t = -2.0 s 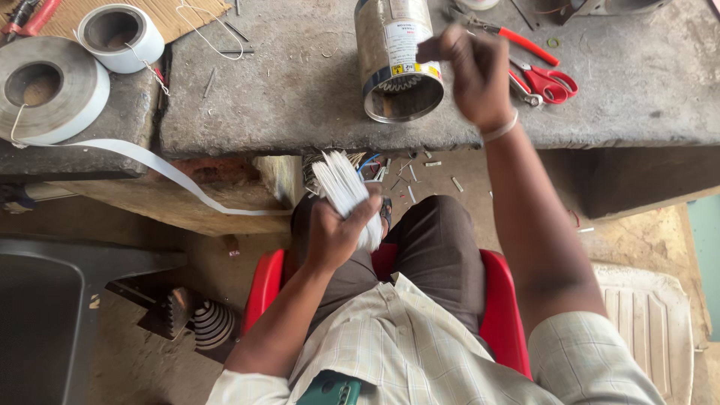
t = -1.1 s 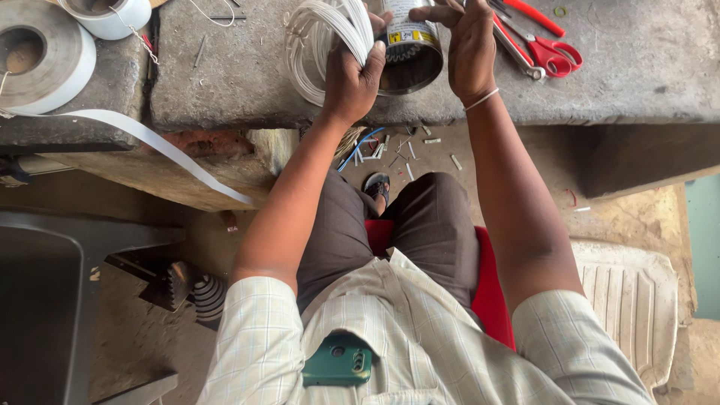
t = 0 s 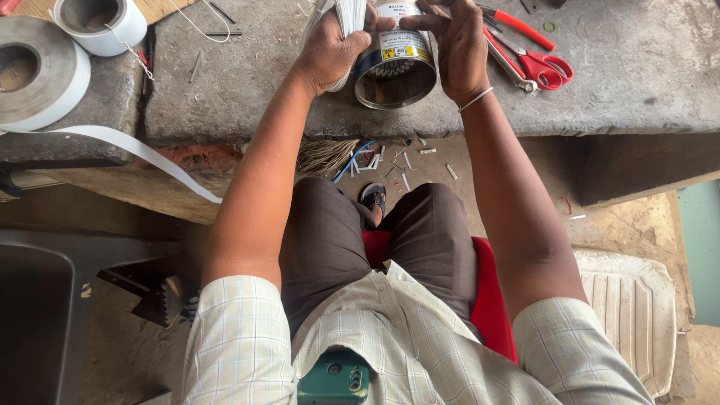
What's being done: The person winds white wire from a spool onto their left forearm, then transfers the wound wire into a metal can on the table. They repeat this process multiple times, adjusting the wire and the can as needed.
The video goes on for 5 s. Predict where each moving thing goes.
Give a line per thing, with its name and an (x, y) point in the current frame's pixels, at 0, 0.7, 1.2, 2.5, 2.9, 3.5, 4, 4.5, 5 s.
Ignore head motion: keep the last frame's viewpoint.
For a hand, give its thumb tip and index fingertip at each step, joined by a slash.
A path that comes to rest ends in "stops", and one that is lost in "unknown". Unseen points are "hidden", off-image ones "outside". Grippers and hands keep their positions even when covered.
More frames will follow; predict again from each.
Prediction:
bundle of white wire coils: (343, 25) (343, 28) (323, 28) (318, 191) (370, 196) (374, 192) (374, 191) (362, 198) (358, 202)
left hand: (363, 38)/(373, 22) (364, 36)/(373, 24) (339, 36)/(348, 28) (336, 178)/(350, 171) (372, 195)/(381, 188) (396, 220)/(399, 210) (386, 208)/(389, 198) (376, 224)/(378, 217) (365, 215)/(370, 209)
right hand: outside (474, 1)/outside (572, 21)/outside (434, 208)/(420, 199) (418, 220)/(402, 212) (412, 230)/(393, 223) (415, 225)/(396, 217) (397, 225)/(387, 221) (397, 230)/(385, 229)

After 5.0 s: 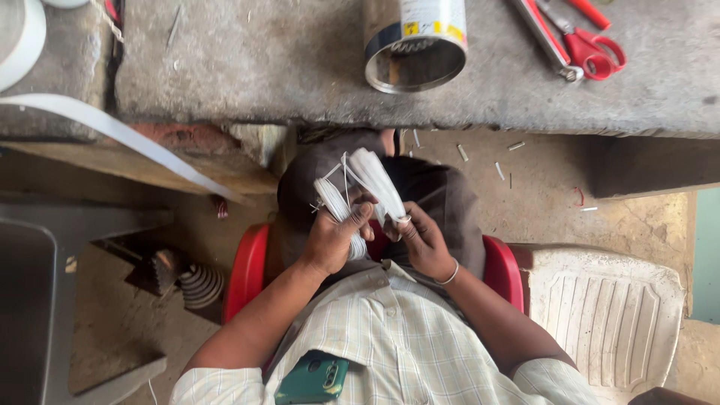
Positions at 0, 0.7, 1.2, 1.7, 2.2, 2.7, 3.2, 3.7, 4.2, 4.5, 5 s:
bundle of white wire coils: (360, 191) (376, 201) (376, 193) (356, 200) (323, 190) (371, 203) (372, 192) (324, 171) (346, 161) (348, 162) (335, 161)
labelled metal can (motor stator): (414, 38) (414, 38) (414, 38) (414, 38) (414, 38) (414, 38) (414, 38) (414, 38) outside outside (414, 33)
left hand: (367, 208)/(373, 200) (389, 229)/(398, 220) (385, 206)/(390, 196) (371, 201)/(385, 187) (330, 170)/(345, 152) (369, 185)/(390, 174) (365, 191)/(393, 189) (324, 180)/(345, 184) (305, 136)/(368, 169) (329, 139)/(371, 164) (329, 147)/(362, 166)
right hand: (401, 223)/(388, 221) (395, 229)/(377, 242) (427, 198)/(406, 198) (378, 230)/(394, 198) (437, 210)/(399, 197) (436, 221)/(413, 197) (404, 239)/(395, 216) (440, 202)/(434, 168) (503, 89)/(437, 45) (486, 72)/(422, 34) (475, 19)/outside

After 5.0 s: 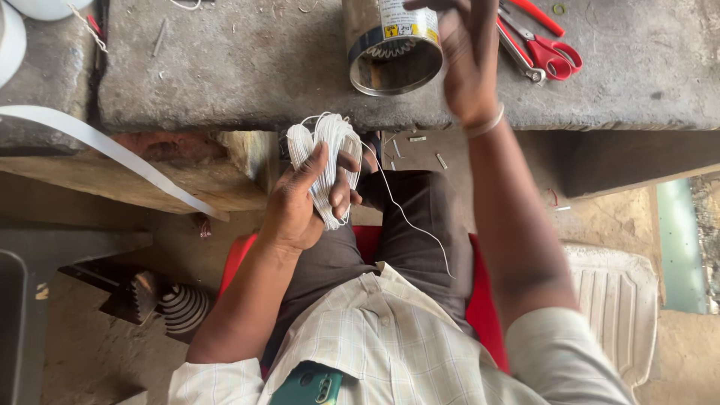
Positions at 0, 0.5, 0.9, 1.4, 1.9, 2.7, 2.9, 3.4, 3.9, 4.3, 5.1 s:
bundle of white wire coils: (324, 163) (330, 164) (332, 168) (335, 169) (343, 168) (309, 169) (332, 174) (313, 170) (337, 181) (333, 179) (289, 161)
small white wire coil: hidden hidden hidden hidden hidden (532, 177) (439, 206) (436, 211) (402, 237) (403, 232) (425, 199)
labelled metal can (motor stator): (393, 39) (390, 25) (392, 20) (387, 39) stops
left hand: (317, 149)/(350, 167) (319, 148)/(352, 169) (322, 149)/(355, 168) (323, 151)/(357, 170) (355, 174)/(365, 177) (300, 153)/(332, 174) (316, 162)/(348, 191) (315, 162)/(336, 171) (366, 218)/(371, 208) (369, 220)/(367, 202) (337, 175)/(336, 153)
right hand: (448, 24)/outside outside outside (490, 36)/outside (377, 159)/(386, 146) (567, 140)/(522, 126) (425, 165)/(414, 150) (416, 175)/(410, 170) (392, 220)/(378, 209) (384, 213)/(377, 196) (409, 157)/(414, 158)

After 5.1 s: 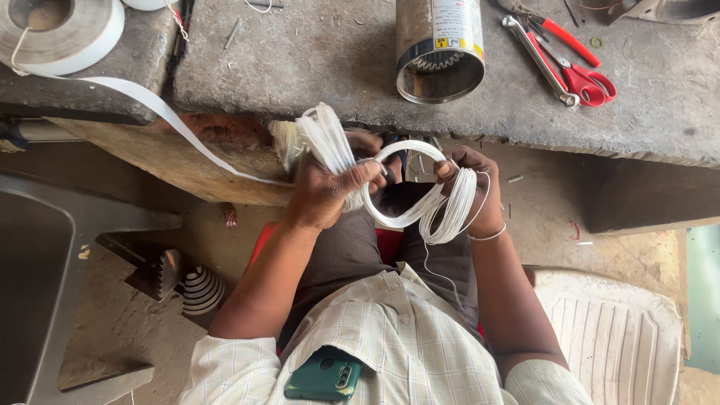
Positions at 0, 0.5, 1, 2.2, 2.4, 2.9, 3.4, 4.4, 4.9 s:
bundle of white wire coils: (331, 152) (378, 178) (423, 232) (398, 265) (389, 256) (387, 262) (358, 255) (301, 278) (298, 278)
small white wire coil: (450, 206) (443, 218) (460, 238) (439, 259) (438, 251) (427, 263) (446, 249) (451, 253) (441, 244)
left hand: (373, 169)/(374, 150) (395, 204)/(403, 207) (425, 264)/(430, 274) (385, 251)/(417, 287) (376, 229)/(408, 259) (376, 252)/(401, 273) (364, 299)/(438, 302) (437, 215)/(449, 192) (432, 211)/(437, 196)
right hand: (440, 164)/(444, 167) (425, 185)/(432, 143) (429, 231)/(422, 214) (417, 246)/(404, 242) (418, 240)/(406, 232) (418, 247)/(400, 235) (420, 239)/(410, 213) (455, 242)/(454, 227) (458, 221)/(459, 193)

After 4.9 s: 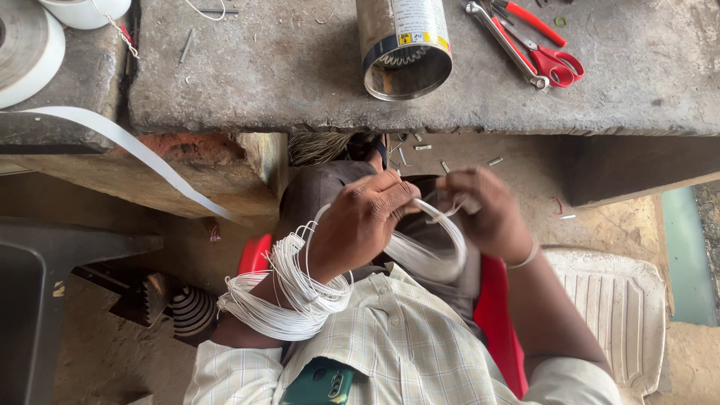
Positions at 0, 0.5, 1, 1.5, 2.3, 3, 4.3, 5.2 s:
bundle of white wire coils: (286, 295) (286, 293) (284, 294) (296, 286) (295, 289) (293, 291) (271, 300) (288, 273)
small white wire coil: (428, 242) (413, 217) (414, 213) (403, 206) (349, 209) (400, 209) (376, 209) (379, 235)
left hand: (415, 210)/(418, 195) (398, 191)/(406, 181) (400, 188)/(412, 171) (398, 173)/(395, 168) (341, 191)/(340, 180) (405, 203)/(431, 182) (378, 197)/(405, 174) (379, 238)/(410, 227)
right hand: (442, 217)/(440, 189) (428, 198)/(420, 210) (432, 193)/(427, 206) (435, 177)/(415, 176) (371, 196)/(371, 183) (412, 204)/(432, 128) outside outside

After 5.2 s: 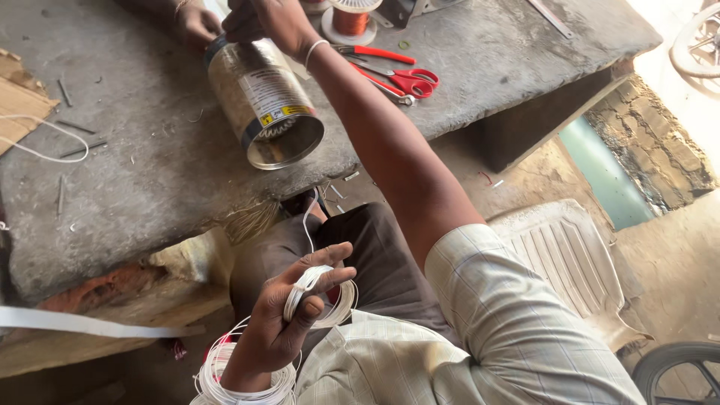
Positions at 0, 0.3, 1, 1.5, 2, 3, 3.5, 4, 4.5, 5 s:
bundle of white wire coils: (242, 380) (243, 382) (237, 386) (232, 388) (230, 404) (238, 404) outside outside outside (263, 389)
small white wire coil: (319, 297) (323, 296) (311, 301) (325, 286) (327, 293) (326, 286) (293, 262) (298, 271) (290, 264) (329, 243)
left hand: (318, 302)/(347, 274) (323, 303)/(352, 274) (306, 310)/(329, 266) (326, 291)/(349, 246) (328, 295)/(357, 253) (325, 295)/(349, 245) (288, 255)/(302, 210) (281, 266)/(301, 221) (268, 276)/(277, 216) (330, 250)/(339, 224)
right hand: outside/(235, 10) outside/(234, 8) outside/(215, 4) outside outside/(230, 8) (289, 26)/(257, 31) (338, 242)/(310, 172) (323, 174)/(293, 136) (305, 298)/(287, 236) (322, 274)/(328, 234)

